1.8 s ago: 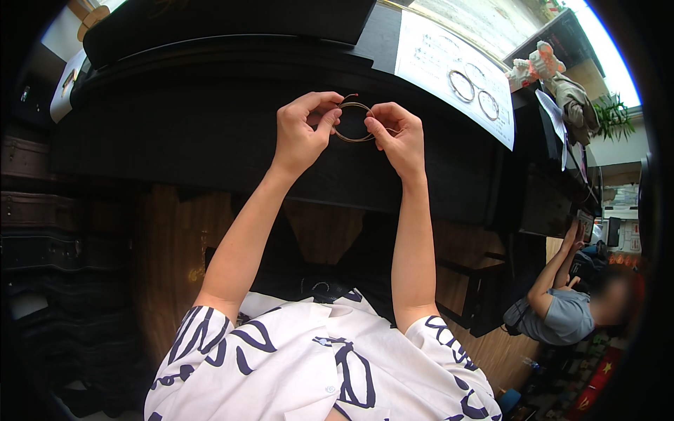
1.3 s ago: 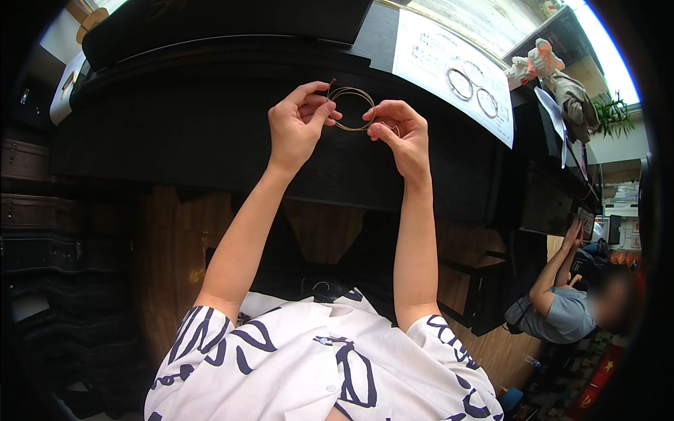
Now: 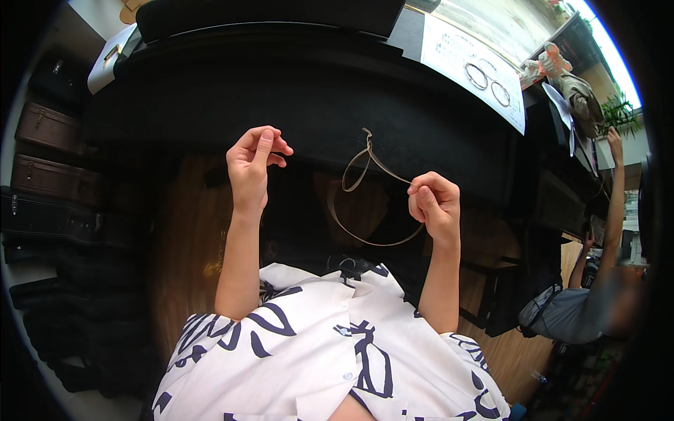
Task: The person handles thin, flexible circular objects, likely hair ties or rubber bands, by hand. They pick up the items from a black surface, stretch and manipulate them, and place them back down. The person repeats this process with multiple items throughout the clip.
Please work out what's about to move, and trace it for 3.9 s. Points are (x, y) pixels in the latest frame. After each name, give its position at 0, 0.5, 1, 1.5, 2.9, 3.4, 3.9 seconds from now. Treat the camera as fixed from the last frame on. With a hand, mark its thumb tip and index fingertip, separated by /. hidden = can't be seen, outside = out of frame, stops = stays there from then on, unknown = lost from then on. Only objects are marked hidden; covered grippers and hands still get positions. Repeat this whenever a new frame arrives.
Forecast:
thin bronze guitar string: (371, 195) (350, 206) (346, 182) (347, 183) (323, 166) (271, 186) (304, 103)
left hand: (270, 131)/(283, 132) (309, 166)/(321, 149) (339, 176)/(326, 189) (356, 214)/(344, 216) (325, 175)/(331, 170) (233, 153)/(238, 145) outside
right hand: (418, 186)/(408, 193) (375, 203)/(368, 207) (365, 204)/(359, 208) (356, 192)/(353, 193) (357, 208)/(358, 200) (378, 224)/(374, 228) (387, 230)/(385, 243)

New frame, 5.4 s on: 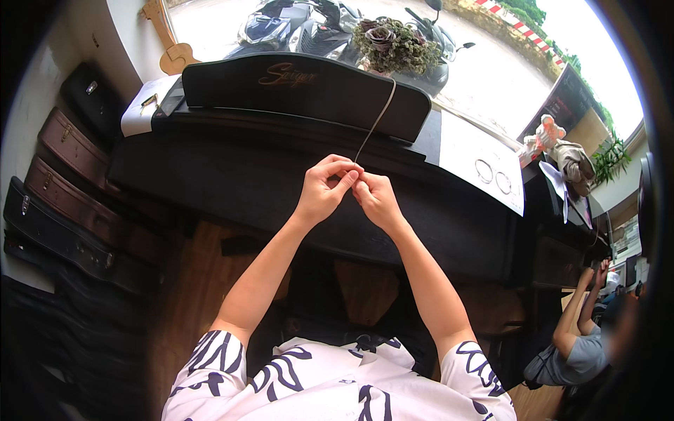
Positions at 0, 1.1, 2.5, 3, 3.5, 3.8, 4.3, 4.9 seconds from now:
brass-colored guitar string: (484, 171) (484, 171) (445, 192) (421, 226) (417, 226) (415, 227) (414, 222) (411, 220)
left hand: (354, 169)/(360, 171) (345, 167)/(345, 164) (336, 159)/(333, 164) (408, 223)/(409, 220) (409, 233)/(410, 226) (408, 228)/(407, 225) (401, 220)/(399, 215) (394, 216)/(404, 207)
right hand: (353, 181)/(351, 188) (380, 187)/(376, 183) (449, 197)/(449, 193) (414, 207)/(413, 204) (416, 212)/(410, 202) stops

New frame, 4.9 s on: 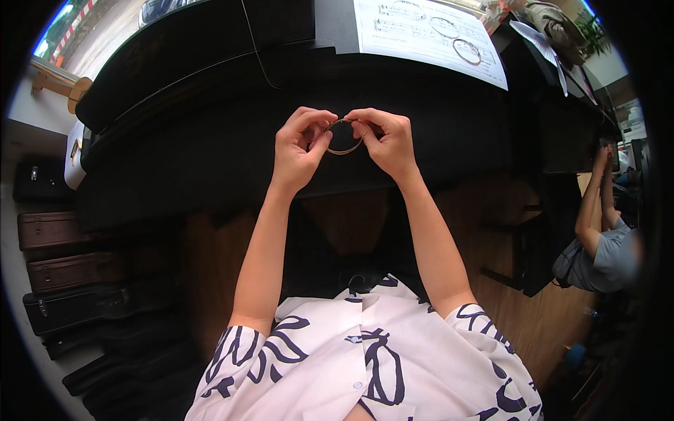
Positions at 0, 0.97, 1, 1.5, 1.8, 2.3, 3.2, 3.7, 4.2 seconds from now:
brass-colored guitar string: (342, 136) (344, 127) (344, 127) (353, 127) (345, 126) (356, 127) (342, 126) (346, 144) (393, 216)
left hand: (330, 134)/(336, 120) (331, 127)/(331, 124) (330, 127)/(331, 125) (333, 134)/(343, 128) (332, 130)/(338, 129) (337, 137)/(349, 133) (333, 130)/(336, 128) (330, 139)/(337, 136) (331, 197)/(344, 195)
right hand: (357, 123)/(348, 116) (368, 107)/(364, 104) (369, 107)/(365, 104) (373, 107)/(371, 112) (372, 110)/(370, 112) (384, 104)/(384, 112) (358, 122)/(348, 107) (362, 138)/(364, 125) (412, 181)/(406, 188)

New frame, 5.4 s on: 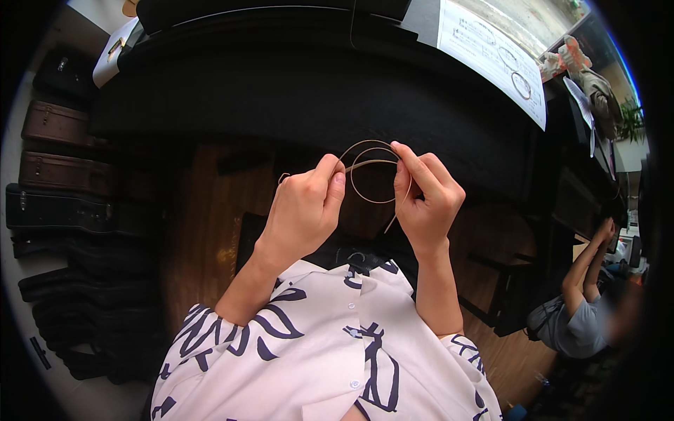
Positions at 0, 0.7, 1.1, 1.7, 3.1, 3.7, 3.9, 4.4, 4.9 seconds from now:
brass-colored guitar string: (371, 171) (298, 226) (216, 86) (156, 21) outside outside outside outside outside
left hand: (345, 175)/(340, 178) (244, 191)/(242, 196) (193, 221)/(202, 229) (245, 270)/(253, 267) outside (290, 48)/(291, 44) (286, 49)/(287, 46) (286, 49)/(286, 46) (274, 49)/(273, 42)
right hand: (401, 162)/(395, 144) (433, 167)/(425, 143) outside outside (295, 26)/(301, 50) (298, 17)/(292, 28) (298, 41)/(297, 31) (474, 112)/(490, 95) (509, 104)/(513, 100)

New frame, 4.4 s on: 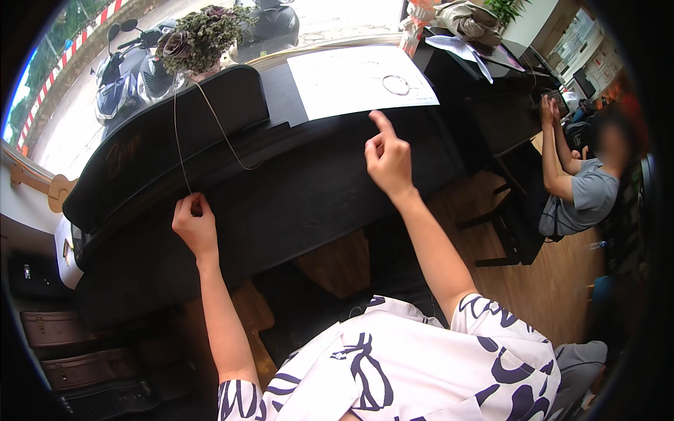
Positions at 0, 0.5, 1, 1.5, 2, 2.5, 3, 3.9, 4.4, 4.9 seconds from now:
brass-colored guitar string: (177, 140) (173, 136) (202, 156) stops
copper-colored guitar string: (396, 85) (397, 95) (365, 147) (348, 160) (357, 166) (360, 165) (356, 163) (360, 157) (357, 165) (363, 170)
left hand: (201, 196)/(199, 194) (192, 201)/(188, 196) (267, 198)/(265, 192) (328, 159)/(326, 154) (343, 166)/(347, 161) (351, 167)/(353, 159) (346, 166)/(345, 156) (350, 169)/(348, 152) (348, 166)/(348, 156) (354, 168)/(352, 163)
right hand: (371, 144)/(375, 119) (396, 109)/(397, 102) (364, 150)/(363, 149) (357, 163)/(354, 154) (358, 164)/(358, 158) (363, 166)/(364, 158) (366, 164)/(367, 163) (365, 168)/(369, 168) (361, 170)/(363, 168) (369, 156)/(368, 159)

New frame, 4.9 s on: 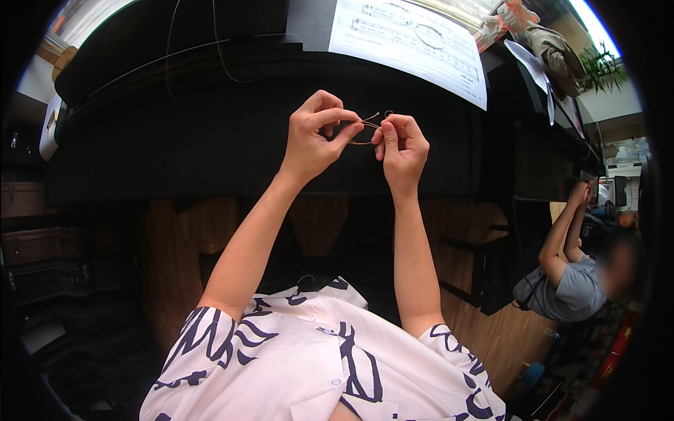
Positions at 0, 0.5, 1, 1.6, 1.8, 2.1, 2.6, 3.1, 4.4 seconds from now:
copper-colored guitar string: (365, 132) (362, 130) (356, 120) (358, 127) (358, 126) (363, 125) (373, 120) (380, 116) (325, 235)
left hand: (358, 126)/(358, 118) (349, 114)/(350, 109) (342, 109)/(342, 106) (348, 114)/(346, 115) (352, 118)/(349, 115) (359, 125)/(363, 121) (364, 132)/(366, 125) (362, 136)/(360, 133) (310, 269)/(310, 262)
right hand: (382, 120)/(380, 124) (396, 117)/(392, 118) (375, 123)/(376, 121) (371, 124)/(360, 109) (372, 123)/(363, 105) (372, 131)/(364, 104) (387, 121)/(376, 122) (394, 131)/(379, 122) (327, 264)/(321, 263)

